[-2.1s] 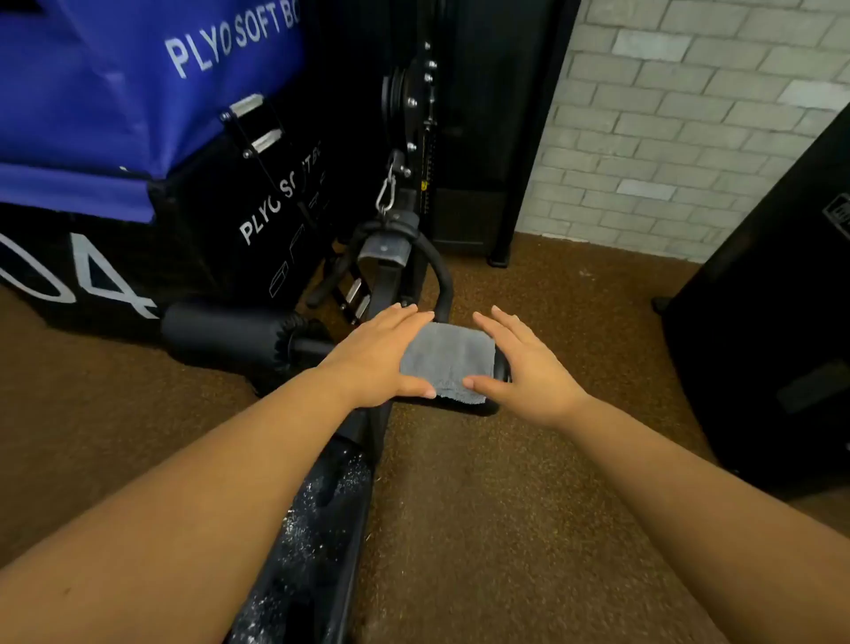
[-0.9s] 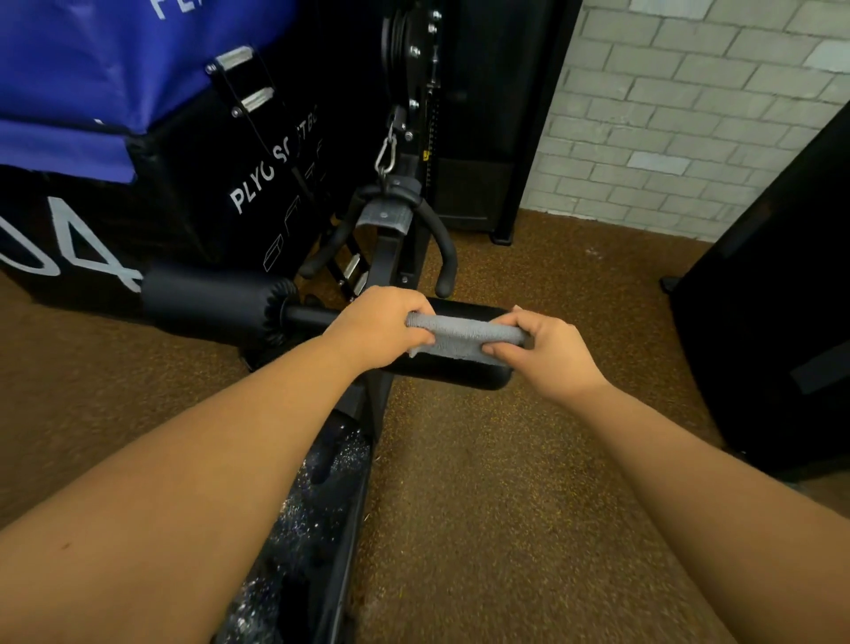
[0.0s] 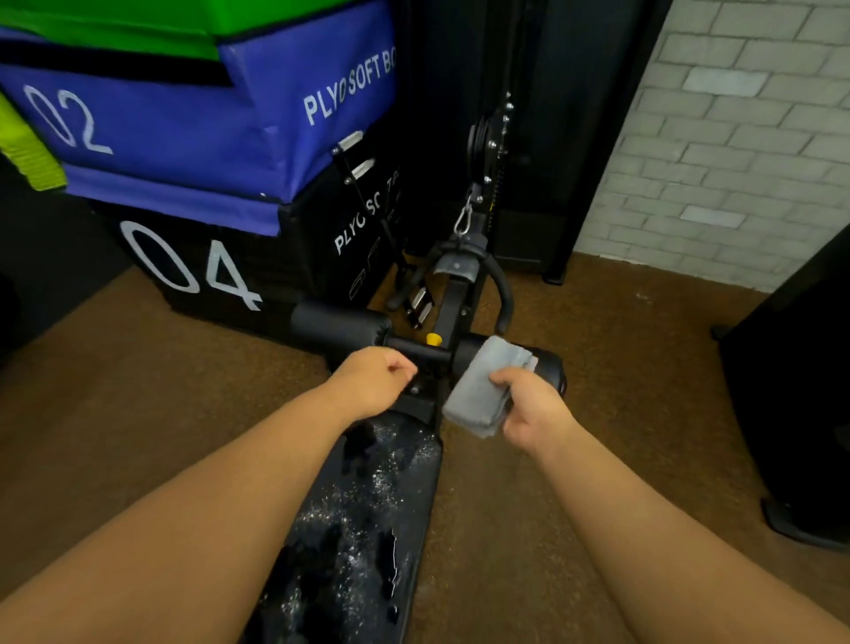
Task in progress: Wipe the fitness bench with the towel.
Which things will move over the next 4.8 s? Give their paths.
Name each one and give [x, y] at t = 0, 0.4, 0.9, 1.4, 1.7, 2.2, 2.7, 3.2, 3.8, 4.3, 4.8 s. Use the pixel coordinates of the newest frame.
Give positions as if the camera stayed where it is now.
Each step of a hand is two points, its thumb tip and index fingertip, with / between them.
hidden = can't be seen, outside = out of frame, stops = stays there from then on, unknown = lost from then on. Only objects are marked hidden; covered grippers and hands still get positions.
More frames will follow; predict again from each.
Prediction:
small gray towel: [486, 385] [468, 446] [412, 423] [411, 435] [410, 453] [413, 453] [412, 442] [419, 429] [401, 418] [375, 437] [377, 434]
left hand: [411, 370]/[418, 367] [392, 431]/[390, 402] [405, 459]/[381, 416] [404, 497]/[377, 421] [405, 497]/[377, 421] [407, 486]/[374, 424] [410, 487]/[374, 423] [410, 487]/[368, 423] [407, 487]/[348, 426] [403, 479]/[340, 415] [397, 449]/[391, 421]
right hand: [487, 377]/[498, 366] [468, 432]/[474, 420] [425, 435]/[421, 408] [433, 441]/[418, 416] [431, 473]/[412, 445] [434, 467]/[417, 444] [427, 446]/[416, 430] [439, 430]/[422, 410] [420, 419]/[404, 399] [396, 442]/[377, 409] [409, 448]/[406, 420]

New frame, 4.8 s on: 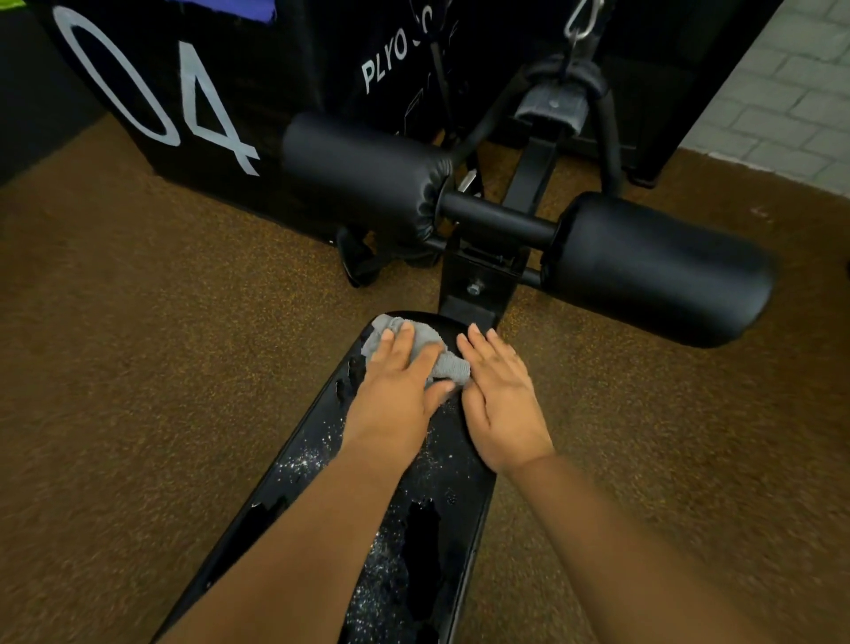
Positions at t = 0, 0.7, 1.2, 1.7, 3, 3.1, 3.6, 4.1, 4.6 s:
small gray towel: [416, 349] [395, 358] [375, 359] [380, 364] [404, 393] [406, 410] [417, 384] [440, 405] [451, 426]
left hand: [446, 377]/[438, 332] [390, 358]/[398, 332] [360, 363]/[376, 340] [366, 370]/[373, 338] [383, 340]/[394, 329] [385, 347]/[398, 333] [388, 352]/[399, 331] stops
right hand: [468, 377]/[462, 333] [457, 372]/[463, 325] [456, 374]/[461, 330] [459, 376]/[461, 331] [429, 425]/[394, 394] [421, 439]/[389, 418] [417, 422]/[409, 385] [459, 422]/[438, 402] [468, 446]/[449, 423]

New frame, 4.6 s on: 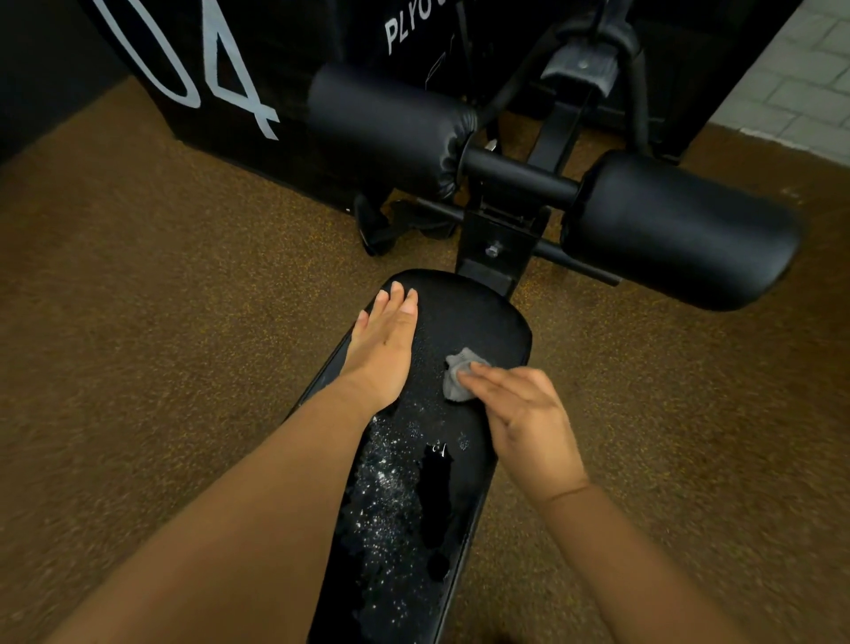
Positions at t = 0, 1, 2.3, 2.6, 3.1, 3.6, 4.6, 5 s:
small gray towel: [466, 376] [465, 413] [392, 372] [400, 392] [395, 400] [347, 364] [401, 406] [342, 421]
left hand: [405, 305]/[414, 285] [512, 444]/[469, 387] [380, 410]/[390, 355] [390, 431]/[404, 382] [402, 426]/[400, 386] [338, 391]/[343, 357] [420, 397]/[401, 353] [311, 361]/[332, 344]
right hand: [482, 396]/[464, 373] [471, 321]/[456, 306] [445, 337]/[438, 293] [444, 336]/[437, 293] [444, 336]/[439, 294] [444, 335]/[439, 294] [443, 327]/[436, 293] [335, 468]/[336, 382]

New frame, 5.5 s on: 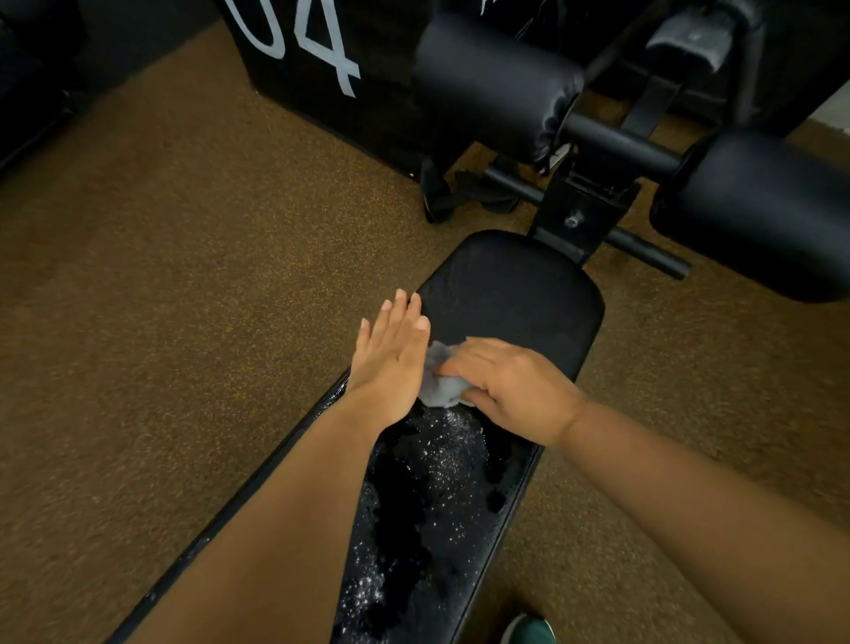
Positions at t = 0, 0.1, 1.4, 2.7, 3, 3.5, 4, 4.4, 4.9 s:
small gray towel: [444, 376] [458, 387] [499, 414] [483, 415] [422, 472] [447, 504] [445, 449] [450, 439] [403, 391]
left hand: [415, 318]/[414, 288] [422, 329]/[413, 289] [423, 329]/[413, 282] [423, 329]/[415, 282] [422, 329]/[415, 282] [425, 326]/[415, 284] [485, 487]/[473, 413] [453, 480]/[460, 457] [390, 424]/[404, 399]
right hand: [460, 392]/[443, 378] [480, 407]/[458, 384] [525, 431]/[507, 410] [487, 440]/[480, 411] [440, 501]/[420, 474] [440, 533]/[441, 485] [515, 402]/[511, 362] [495, 385]/[498, 351] [496, 386]/[498, 351]

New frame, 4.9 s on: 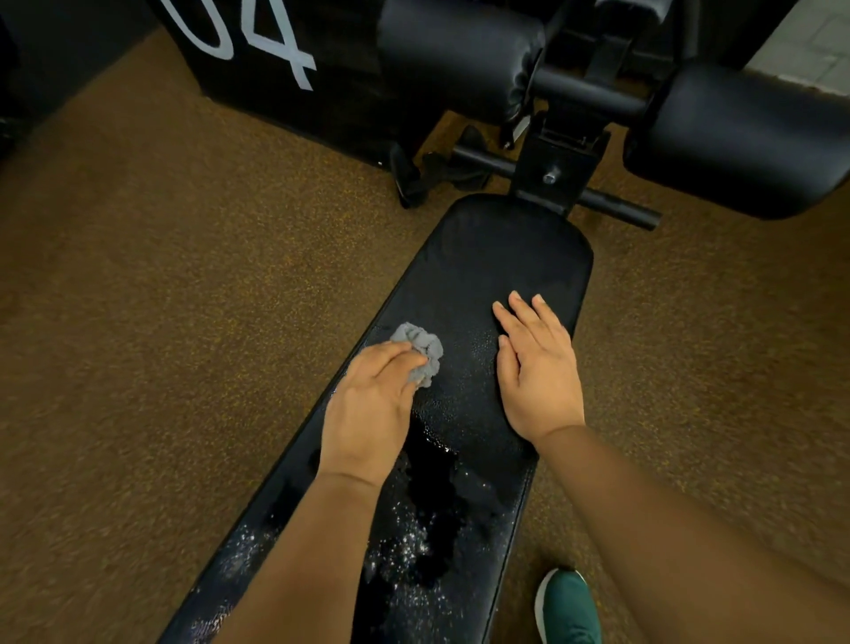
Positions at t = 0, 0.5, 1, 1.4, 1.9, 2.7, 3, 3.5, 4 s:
small gray towel: [416, 355] [353, 351] [422, 400] [363, 387] [422, 420] [425, 445] [467, 440] [494, 445] [495, 499]
left hand: [408, 389]/[418, 362] [351, 370]/[354, 346] [438, 438]/[441, 402] [354, 426]/[369, 397] [436, 457]/[443, 421] [386, 376]/[402, 342] [392, 382]/[413, 348] [415, 398]/[413, 350] [454, 419]/[407, 349]
right hand: [505, 337]/[500, 305] [504, 337]/[500, 304] [505, 337]/[500, 305] [505, 337]/[500, 305] [507, 336]/[499, 306] [419, 493]/[410, 432] [485, 467]/[462, 440] [518, 484]/[491, 456] [516, 531]/[495, 498]

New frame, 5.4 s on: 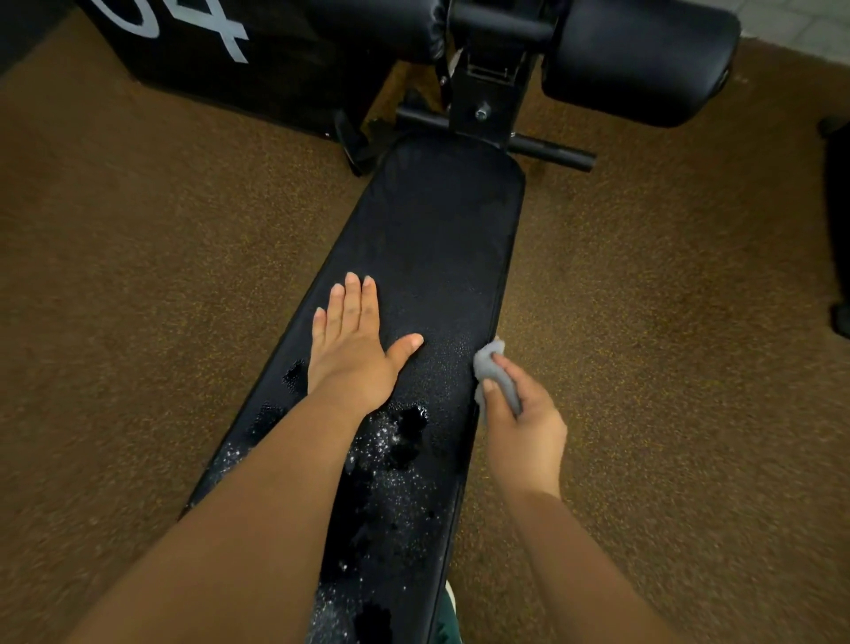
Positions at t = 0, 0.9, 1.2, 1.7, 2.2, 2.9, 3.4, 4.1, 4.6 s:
small gray towel: [495, 377] [394, 445] [437, 458] [422, 441] [385, 415] [305, 362] [269, 405] [343, 440] [339, 474]
left hand: [413, 330]/[363, 273] [411, 326]/[365, 272] [404, 390]/[404, 354] [418, 484]/[439, 439] [385, 467]/[396, 412] [280, 396]/[292, 353] [259, 440]/[257, 388] [368, 497]/[354, 434] [303, 436]/[283, 376]
right hand: [490, 381]/[497, 352] [396, 484]/[377, 445] [470, 375]/[447, 325] [430, 363]/[414, 321] [428, 366]/[415, 323] [420, 361]/[413, 317] [408, 370]/[415, 321] [408, 371]/[417, 324] [388, 376]/[377, 336]

